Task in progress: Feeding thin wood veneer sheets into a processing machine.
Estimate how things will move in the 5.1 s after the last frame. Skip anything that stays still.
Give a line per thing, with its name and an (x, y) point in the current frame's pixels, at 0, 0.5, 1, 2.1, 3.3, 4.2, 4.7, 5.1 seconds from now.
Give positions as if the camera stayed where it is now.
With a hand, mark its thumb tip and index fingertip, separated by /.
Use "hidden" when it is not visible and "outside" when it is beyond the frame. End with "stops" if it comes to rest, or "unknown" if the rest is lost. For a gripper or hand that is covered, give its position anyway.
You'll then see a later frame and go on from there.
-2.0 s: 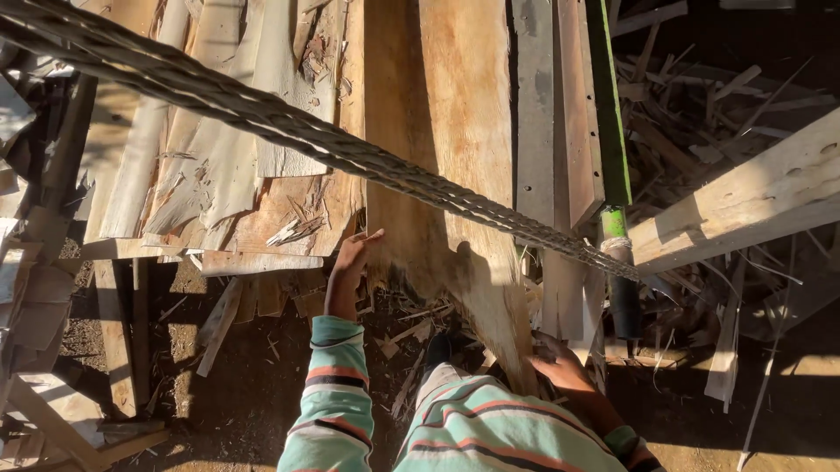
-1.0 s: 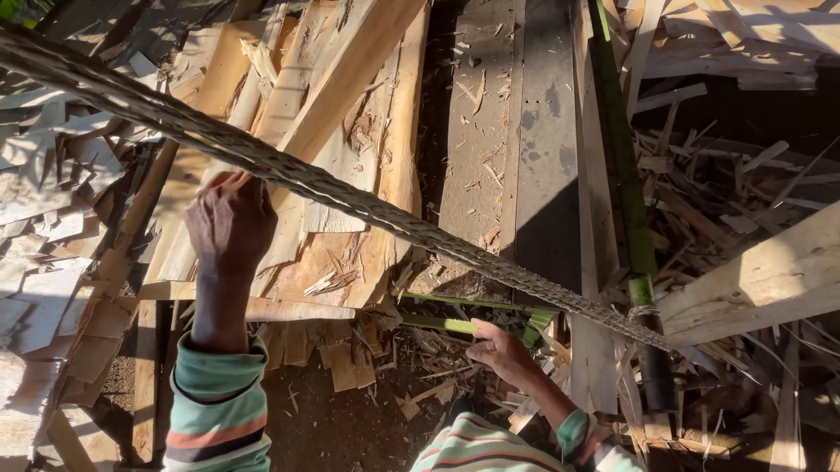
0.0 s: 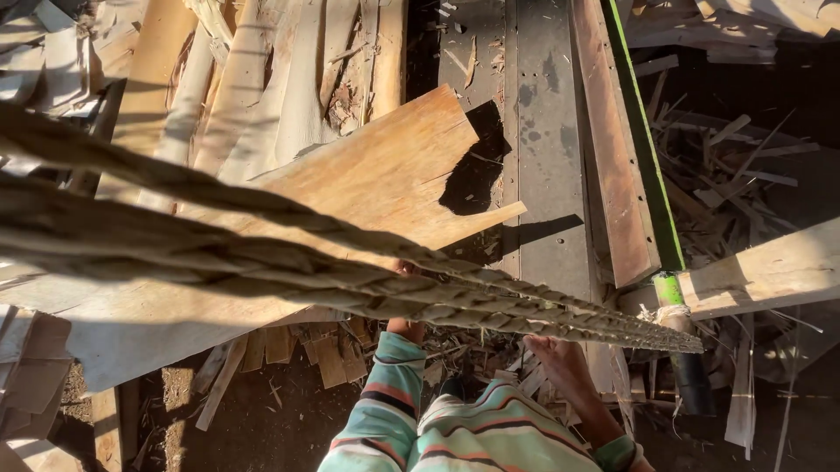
wide tan veneer sheet with ragged ends: (276, 229) (294, 302) (240, 187) (399, 173) (506, 189) (507, 143) (501, 148) (495, 145)
green cutter blade lever with black handle: (630, 144) (630, 144) (630, 144) (630, 144) (628, 135) (601, 160) (595, 154) (601, 150)
left hand: (405, 262)/(410, 262) (391, 360)/(378, 350) (373, 320)/(372, 317) (332, 250)/(339, 246) (432, 291)/(439, 283) (459, 237)/(456, 240) (456, 239)/(453, 245) (446, 225)/(448, 226)
right hand: (530, 336)/(531, 330) (478, 345)/(479, 330) (468, 378)/(464, 364) (521, 350)/(517, 360) (658, 361)/(662, 346) (609, 379)/(634, 349) (611, 360)/(621, 340) (626, 347)/(634, 330)

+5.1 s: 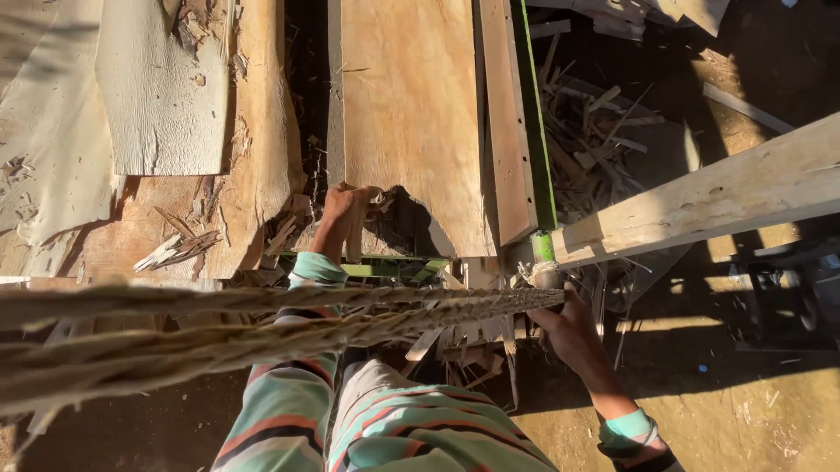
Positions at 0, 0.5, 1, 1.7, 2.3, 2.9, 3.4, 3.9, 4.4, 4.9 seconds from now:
wide tan veneer sheet with ragged ends: (413, 98) (410, 89) (388, 137) (302, 134) (260, 168) (188, 201) (239, 189) (221, 133) (277, 142) (270, 123)
green cutter blade lever with black handle: (517, 111) (521, 124) (537, 137) (545, 126) (549, 121) (550, 137) (550, 147) (536, 153) (525, 162) (522, 164)
left hand: (361, 185)/(364, 186) (357, 179)/(357, 181) (318, 258)/(321, 257) (254, 267)/(269, 269) (265, 256)/(281, 251) (109, 291)/(112, 282) (146, 245)/(156, 244) (170, 187)/(178, 183) (212, 171)/(216, 177) (216, 164)/(213, 181)
right hand: (530, 306)/(538, 289) (527, 324)/(546, 309) (536, 330)/(555, 312) (554, 334)/(569, 319) (557, 332)/(565, 322) (562, 336)/(568, 323) (560, 339)/(581, 310) (558, 335)/(567, 322) (543, 332)/(558, 314) (531, 332)/(550, 320)

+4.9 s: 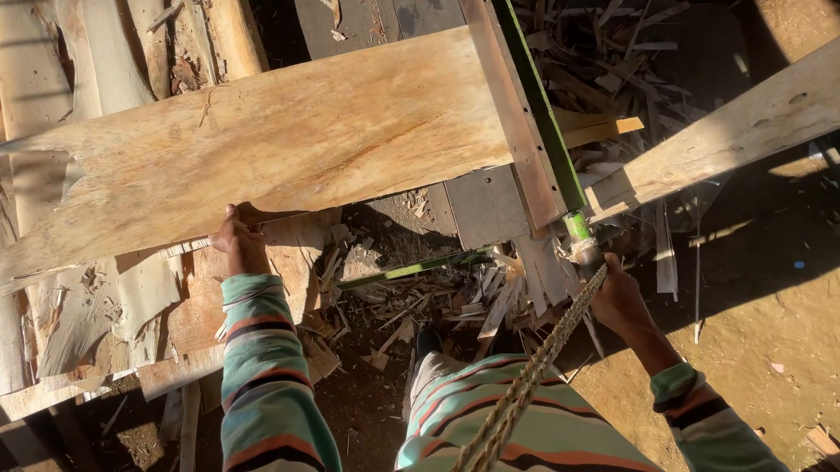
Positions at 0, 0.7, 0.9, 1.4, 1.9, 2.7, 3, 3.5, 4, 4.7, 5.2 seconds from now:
wide tan veneer sheet with ragged ends: (262, 147) (270, 161) (264, 148) (265, 156) (265, 156) (265, 156) (263, 165) (271, 170) (214, 197) (392, 137) (428, 136)
green cutter blade lever with black handle: (528, 111) (524, 116) (532, 114) (534, 114) (565, 105) (516, 90) (519, 85) (551, 84) stops
left hand: (227, 204)/(230, 221) (211, 208)/(191, 235) (219, 199)/(194, 226) (561, 182)/(536, 149) (712, 234)/(667, 218) (537, 219)/(537, 219) (367, 189)/(368, 200) (353, 197)/(355, 204) (304, 219)/(285, 227) (401, 248)/(343, 227) (399, 276)/(388, 268)
right hand: (581, 284)/(597, 266) (579, 291)/(597, 263) (580, 289)/(599, 261) (588, 287)/(604, 259) (627, 274)/(640, 242) (578, 289)/(581, 275) (595, 297)/(584, 284) (562, 294)/(557, 278) (505, 269)/(512, 240) (523, 244)/(533, 249) (547, 256)/(548, 262)

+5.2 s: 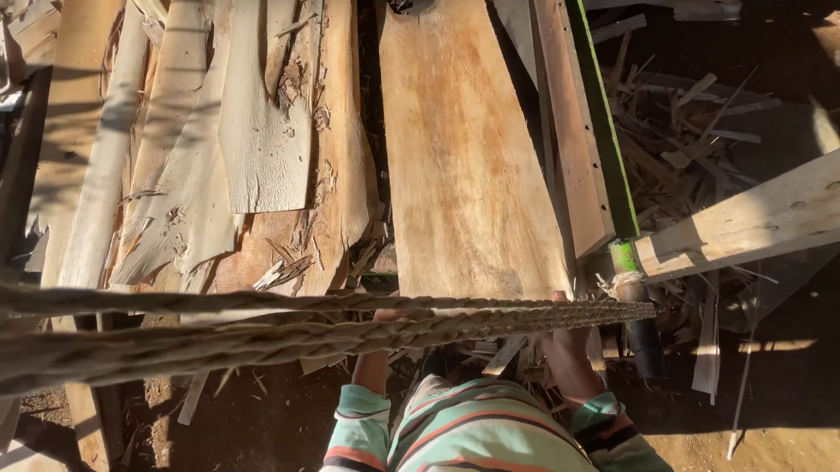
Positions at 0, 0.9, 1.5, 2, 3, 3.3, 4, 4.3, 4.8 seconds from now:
wide tan veneer sheet with ragged ends: (466, 164) (488, 145) (485, 133) (479, 138) (456, 143) (445, 147) (418, 191) (400, 202) (371, 208)
green cutter blade lever with black handle: (588, 125) (579, 131) (563, 122) (557, 138) (559, 130) (569, 132) (574, 132) (572, 132) (573, 158)
left hand: (417, 282)/(409, 275) (436, 259)/(433, 250) (438, 236)/(434, 230) (442, 237)/(439, 231) (423, 241)/(420, 238) (388, 268)/(388, 259) (418, 294)/(434, 292) (386, 290)/(395, 284) (296, 258)/(303, 255)
right hand: (560, 295)/(560, 301) (662, 312)/(635, 294) (593, 320)/(607, 293) (578, 323)/(596, 298) (592, 324)/(608, 308) (603, 324)/(619, 307) (605, 314)/(614, 301) (600, 315)/(614, 308) (603, 329)/(623, 309)

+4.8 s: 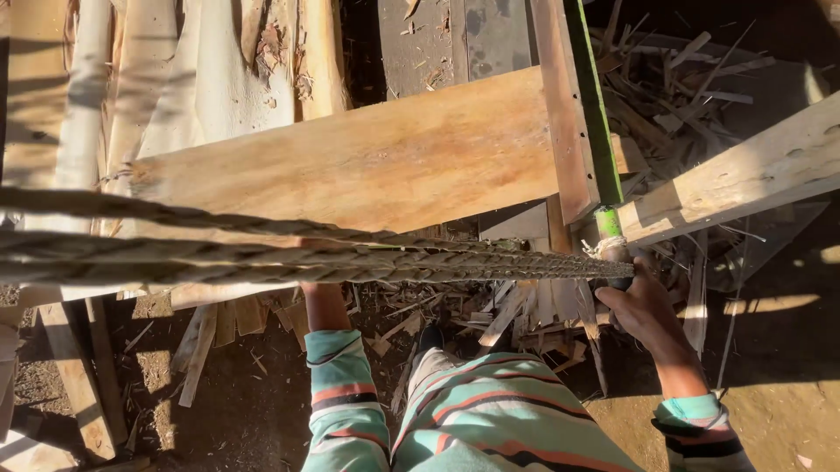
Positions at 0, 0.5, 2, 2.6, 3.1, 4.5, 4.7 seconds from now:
wide tan veneer sheet with ragged ends: (361, 170) (360, 145) (364, 221) (349, 226) (256, 232) hidden hidden
green cutter blade lever with black handle: (577, 111) (569, 112) (564, 104) (531, 116) stops
left hand: (284, 224)/(291, 220) (367, 188)/(370, 194) (364, 278)/(360, 276) (326, 269)/(324, 267) (190, 310)/(195, 296) (390, 339)/(395, 333) (417, 360)/(426, 348)
right hand: (602, 291)/(621, 270) (597, 288)/(617, 269) (573, 268)/(594, 257) (564, 388)/(563, 364) (493, 310)/(493, 304) (409, 386)/(407, 373) (428, 377)/(434, 362)

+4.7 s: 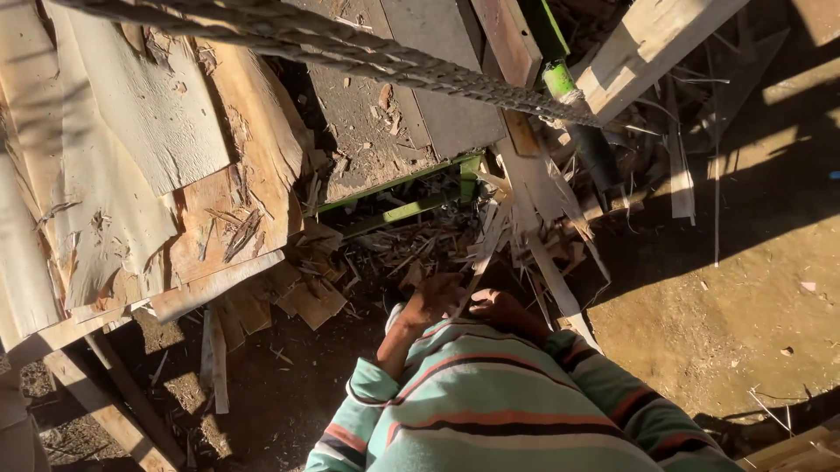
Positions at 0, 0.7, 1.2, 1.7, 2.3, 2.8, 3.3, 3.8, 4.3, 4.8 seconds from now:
long pale veneer strip with split end: hidden hidden (513, 102) (524, 58) (541, 29) outside outside (313, 61) stops
narrow tan veneer strip: hidden hidden hidden hidden hidden hidden hidden (500, 41) (507, 47) (580, 1)
left hand: (457, 291)/(462, 279) (431, 266)/(427, 256) (479, 257)/(481, 264) (484, 231)/(473, 225) (505, 90)/(493, 80) outside (343, 77)/(332, 71) (389, 264)/(371, 258) (403, 246)/(384, 239) (439, 194)/(424, 181)
right hand: (471, 310)/(472, 297) (525, 231)/(544, 206) (547, 204)/(552, 197) (581, 196)/(581, 190) (629, 169)/(624, 170) outside (599, 44)/(589, 20) (514, 183)/(525, 156) (533, 161)/(535, 142) (601, 111)/(597, 106)

